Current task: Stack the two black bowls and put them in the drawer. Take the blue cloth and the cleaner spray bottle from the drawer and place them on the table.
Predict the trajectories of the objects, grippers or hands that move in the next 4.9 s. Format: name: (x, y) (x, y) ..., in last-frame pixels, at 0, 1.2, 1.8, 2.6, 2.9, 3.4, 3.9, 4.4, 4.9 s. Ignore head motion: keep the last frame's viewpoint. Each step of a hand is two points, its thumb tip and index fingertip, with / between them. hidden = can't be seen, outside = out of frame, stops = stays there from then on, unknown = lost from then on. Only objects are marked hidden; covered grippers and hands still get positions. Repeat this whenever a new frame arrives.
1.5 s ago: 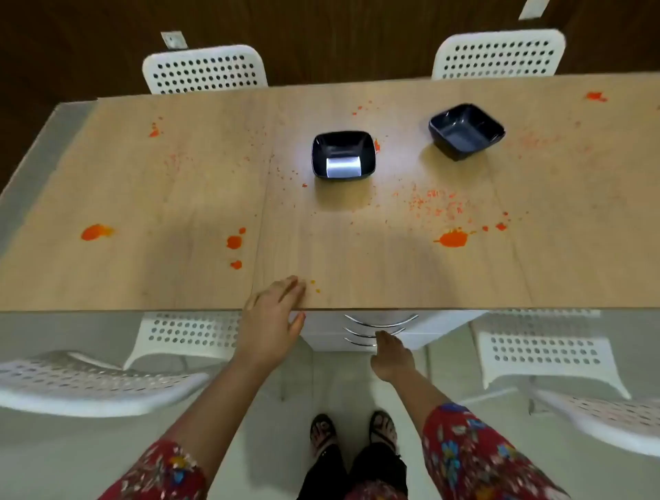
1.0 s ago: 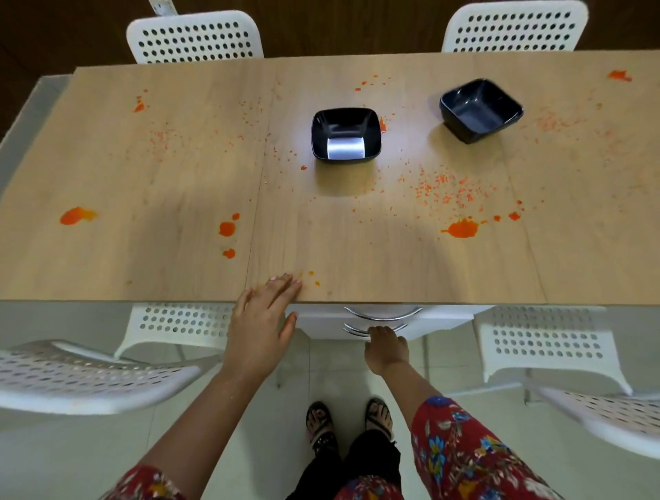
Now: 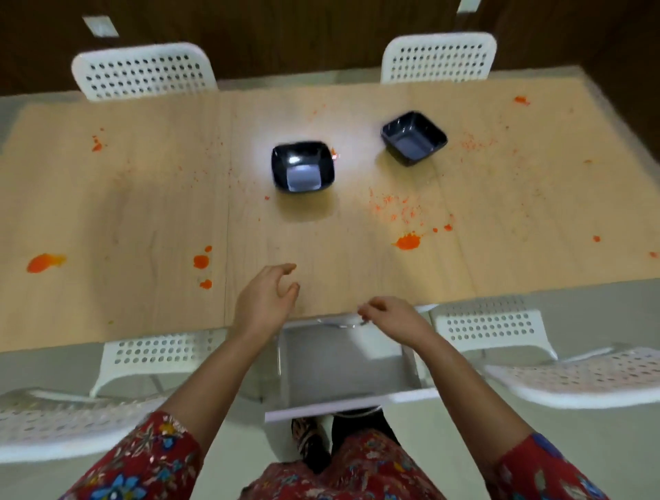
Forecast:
black square bowl: (303, 167) (317, 165) (352, 305) (347, 361) (348, 365) (347, 356) hidden hidden hidden
black square bowl: (414, 137) (326, 148) (359, 293) (351, 357) (350, 361) (349, 352) hidden hidden hidden
white drawer with metal handle: (349, 369) (349, 369) (349, 369) (349, 369) (349, 369) (350, 361) (349, 330) (341, 331) hidden
white drawer with metal handle: (345, 320) (345, 320) (345, 320) (345, 320) (345, 320) (345, 320) (345, 320) (349, 323) (354, 336)
left hand: (295, 281)/(292, 263) (289, 147)/(300, 142) (278, 294)/(277, 278) (275, 330)/(265, 303) (276, 332)/(264, 302) (274, 328)/(264, 302) (265, 323)/(263, 302) (262, 334)/(257, 305) (261, 337)/(257, 314)
right hand: (360, 305)/(361, 315) (353, 154)/(346, 145) (384, 306)/(372, 309) (373, 366)/(368, 369) (370, 362)/(372, 362) (360, 411)/(359, 408) (354, 341)/(347, 330) (349, 340)/(343, 327) (340, 348)/(351, 357)

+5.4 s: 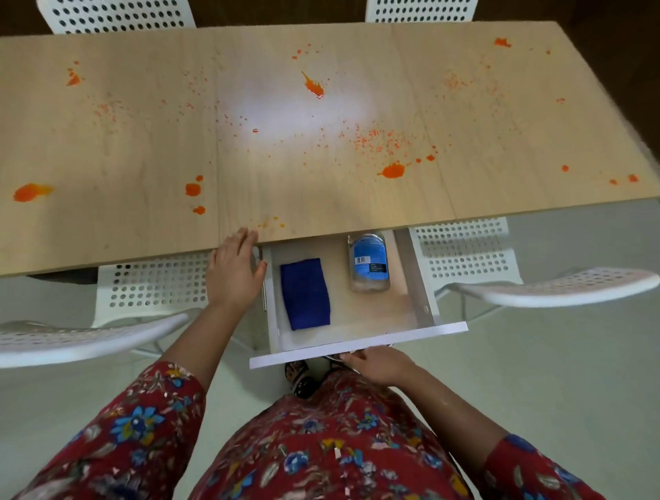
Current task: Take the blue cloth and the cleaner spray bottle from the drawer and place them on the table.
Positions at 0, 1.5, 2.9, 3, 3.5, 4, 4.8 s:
white drawer with metal handle: (349, 295) (331, 297) (331, 297) (331, 297) (331, 297) (345, 293) (325, 225)
blue cloth: (305, 294) (283, 244) (256, 180) (254, 185) (249, 177) stops
clear spray bottle with blue nozzle: (368, 260) (364, 270) (290, 114) (292, 119) (290, 113) stops
left hand: (262, 261)/(251, 233) (265, 216)/(267, 223) (229, 181)/(231, 173) (233, 188)/(227, 177) (266, 250)/(256, 231) (275, 235)/(268, 219) (243, 197)/(237, 186)
right hand: (341, 353)/(358, 369) (351, 274)/(385, 257) (276, 155)/(305, 135) (278, 165)/(312, 144) (350, 343)/(343, 356) (360, 345)/(364, 353) (324, 251)/(336, 254)

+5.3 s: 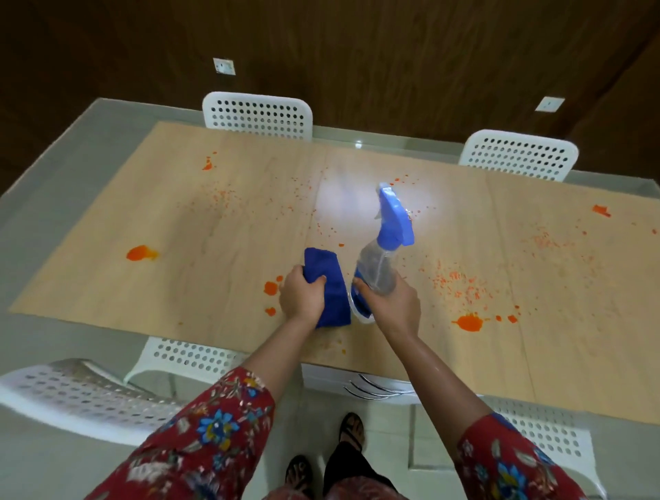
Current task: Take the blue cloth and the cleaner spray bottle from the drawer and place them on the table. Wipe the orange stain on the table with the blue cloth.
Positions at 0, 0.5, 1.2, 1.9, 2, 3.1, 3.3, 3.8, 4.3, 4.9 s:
blue cloth: (328, 288) (120, 302) (255, 327) (480, 282) (508, 274) outside outside (630, 274) (622, 248) (575, 243)
clear spray bottle with blue nozzle: (378, 260) (219, 240) (209, 258) (209, 258) (209, 258) hidden hidden hidden hidden hidden
left hand: (320, 275)/(313, 277) (109, 295)/(110, 300) (239, 302)/(249, 300) (469, 261)/(475, 244) (496, 254)/(497, 237) (574, 273)/(598, 240) (572, 274)/(585, 233) (588, 273)/(577, 236) (531, 249)/(520, 211) (527, 247)/(516, 210)
right hand: (357, 278)/(373, 276) (201, 266)/(218, 255) (275, 299)/(277, 311) (500, 270)/(477, 271) (532, 260)/(505, 262) outside outside (634, 283)/(634, 270) (625, 258)/(625, 247) (585, 250)/(573, 232)

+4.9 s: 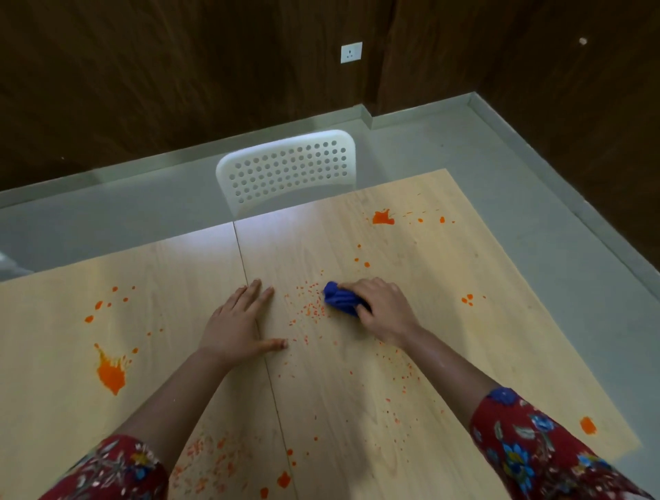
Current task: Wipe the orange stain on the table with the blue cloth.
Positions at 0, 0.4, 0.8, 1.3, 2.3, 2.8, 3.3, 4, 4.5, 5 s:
blue cloth: (345, 299) (333, 288) (318, 289) (342, 304) (457, 414) (440, 452) (405, 452) (381, 377) (362, 307) (316, 285)
left hand: (288, 339)/(268, 281) (280, 343)/(268, 281) (274, 347)/(261, 284) (281, 386)/(260, 309) (292, 404)/(260, 326) (291, 405)/(261, 326) (245, 396)/(228, 338) (232, 385)/(224, 338) stops
right hand: (359, 302)/(342, 281) (343, 292)/(332, 269) (328, 294)/(313, 274) (350, 315)/(344, 290) (453, 414)/(473, 394) (436, 446)/(462, 429) (399, 447)/(434, 428) (375, 375)/(404, 358) (358, 321)/(372, 299) (326, 299)/(323, 276)

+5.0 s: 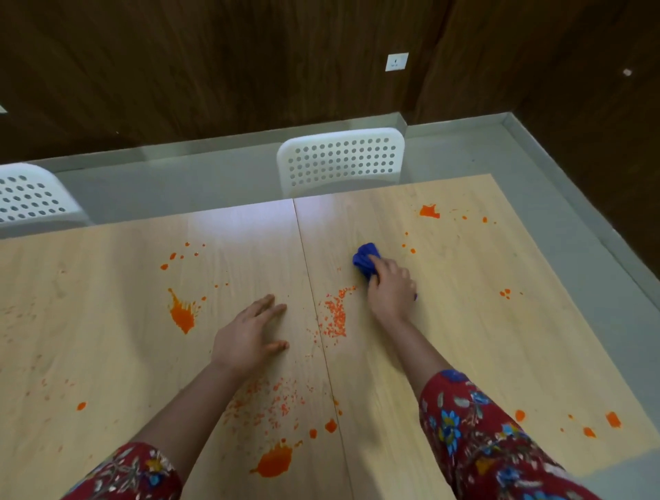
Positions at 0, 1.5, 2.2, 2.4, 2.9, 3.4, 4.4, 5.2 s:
blue cloth: (368, 263) (352, 291) (292, 346) (344, 348) (310, 393) (284, 422) (245, 327) (300, 336)
left hand: (289, 336)/(283, 294) (229, 372)/(219, 327) (227, 373)/(218, 329) (227, 375)/(219, 331) (190, 415)/(185, 365) (160, 417)/(152, 374) (157, 407)/(154, 371) (140, 399)/(128, 360)
right hand: (377, 276)/(375, 256) (353, 298)/(353, 279) (292, 344)/(298, 319) (341, 334)/(354, 320) (303, 375)/(321, 362) (278, 402)/(298, 385) (248, 340)/(247, 320) (298, 331)/(309, 311)

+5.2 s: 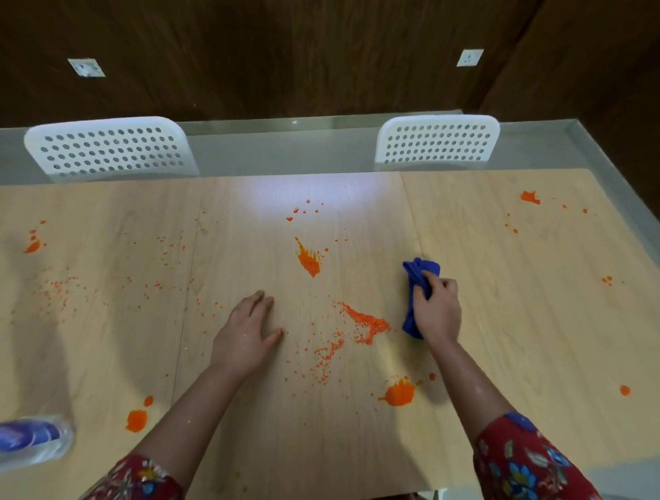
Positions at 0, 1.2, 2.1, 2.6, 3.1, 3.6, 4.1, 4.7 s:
blue cloth: (418, 291) (279, 305) (349, 369) (340, 403) (370, 436) (429, 386) (373, 397) (454, 386)
left hand: (281, 325)/(268, 292) (233, 358)/(219, 313) (221, 374)/(208, 337) (231, 412)/(228, 366) (229, 408)/(230, 367) (252, 401)/(250, 361) (265, 393)/(263, 349) (273, 387)/(272, 345)
right hand: (419, 286)/(426, 271) (290, 316)/(282, 299) (348, 359)/(361, 338) (336, 398)/(349, 371) (369, 430)/(386, 406) (437, 372)/(445, 369) (380, 378)/(390, 368) (465, 373)/(480, 371)

